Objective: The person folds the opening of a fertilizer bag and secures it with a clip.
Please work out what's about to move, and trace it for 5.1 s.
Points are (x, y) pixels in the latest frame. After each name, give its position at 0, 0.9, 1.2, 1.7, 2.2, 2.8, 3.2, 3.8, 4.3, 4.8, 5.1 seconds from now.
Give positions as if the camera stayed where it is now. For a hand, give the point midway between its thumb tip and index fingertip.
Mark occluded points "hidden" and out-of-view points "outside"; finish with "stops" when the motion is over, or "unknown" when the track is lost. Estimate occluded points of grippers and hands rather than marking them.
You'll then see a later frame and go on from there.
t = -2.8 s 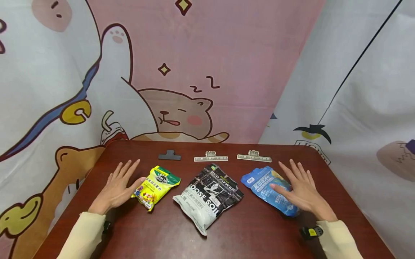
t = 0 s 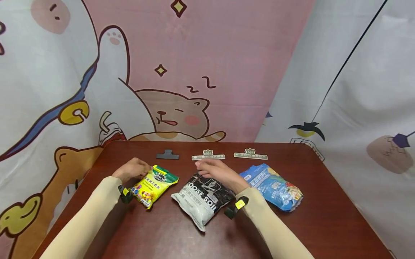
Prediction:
yellow and green fertilizer bag: (154, 186) (153, 186) (153, 186) (152, 186) (153, 186) (153, 185) (155, 181) (156, 174) (157, 173) (158, 176) (159, 178)
left hand: (156, 171) (156, 172) (156, 171) (156, 171) (156, 172) (156, 170) (156, 165) (151, 159) (147, 161) (145, 167) (145, 170)
right hand: (200, 164) (180, 169) (178, 173) (176, 177) (175, 182) (176, 179) (176, 175) (176, 166) (175, 163) (175, 165) (176, 167)

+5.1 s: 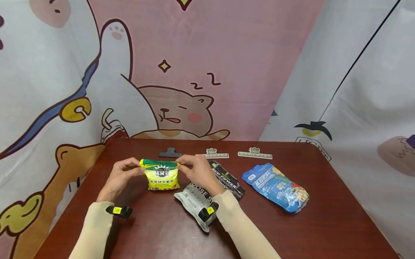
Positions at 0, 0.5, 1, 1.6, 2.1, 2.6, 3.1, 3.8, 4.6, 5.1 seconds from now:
left hand: (147, 169) (149, 169) (151, 171) (150, 166) (151, 169) (153, 169) (153, 171) (155, 172) (164, 178) (164, 177)
right hand: (179, 166) (178, 169) (178, 169) (174, 165) (174, 167) (175, 166) (175, 170) (174, 171) (166, 176) (167, 176)

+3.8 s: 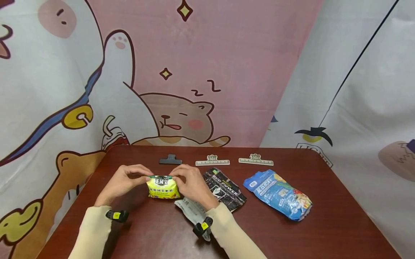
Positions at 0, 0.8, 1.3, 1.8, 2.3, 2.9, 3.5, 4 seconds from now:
left hand: (156, 178) (165, 184) (165, 183) (164, 182) (164, 183) (160, 183) stops
right hand: (175, 177) (167, 181) (168, 182) (170, 181) (171, 181) (172, 182) (173, 181) (176, 181)

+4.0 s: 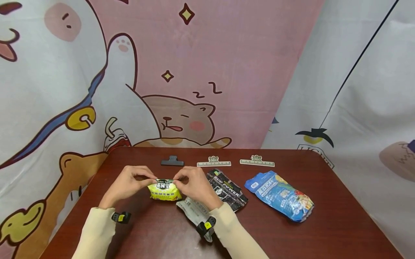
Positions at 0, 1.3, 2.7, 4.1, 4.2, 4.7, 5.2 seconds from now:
left hand: (161, 182) (158, 181) (152, 181) stops
right hand: (178, 182) (179, 183) (183, 183) (181, 171) (181, 170) (179, 162) (176, 159)

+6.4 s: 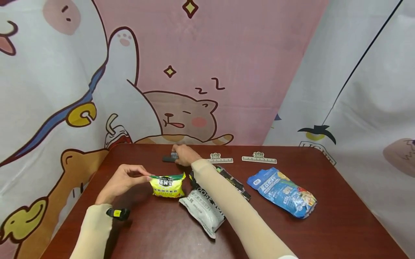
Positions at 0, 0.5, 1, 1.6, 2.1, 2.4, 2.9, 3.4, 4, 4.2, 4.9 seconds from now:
black bag clip: (172, 158) (172, 160) (174, 157) (178, 156) (179, 156) (180, 157) (180, 159) (175, 161) (168, 168) (166, 171) (159, 175)
right hand: (178, 157) (175, 159) (177, 157) (182, 155) (184, 153) (186, 152) (186, 153) (181, 156) (175, 162) (172, 165) (166, 170)

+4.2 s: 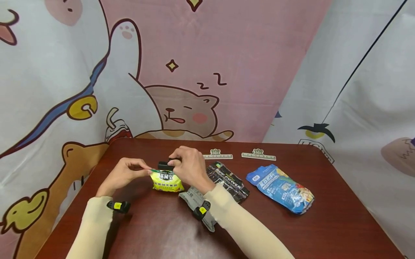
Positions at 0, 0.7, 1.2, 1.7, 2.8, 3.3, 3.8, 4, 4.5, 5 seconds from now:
yellow and green fertilizer bag: (167, 181) (164, 182) (164, 183) (163, 183) (168, 181) (167, 180) (165, 180) (163, 181) (157, 187) (154, 191)
black bag clip: (167, 165) (161, 169) (159, 170) (160, 169) (166, 168) (166, 167) (164, 164) (163, 165) (160, 168) (158, 172)
right hand: (173, 160) (167, 165) (164, 166) (163, 167) (181, 170) (183, 172) (181, 169) (179, 169) (176, 174) (175, 179)

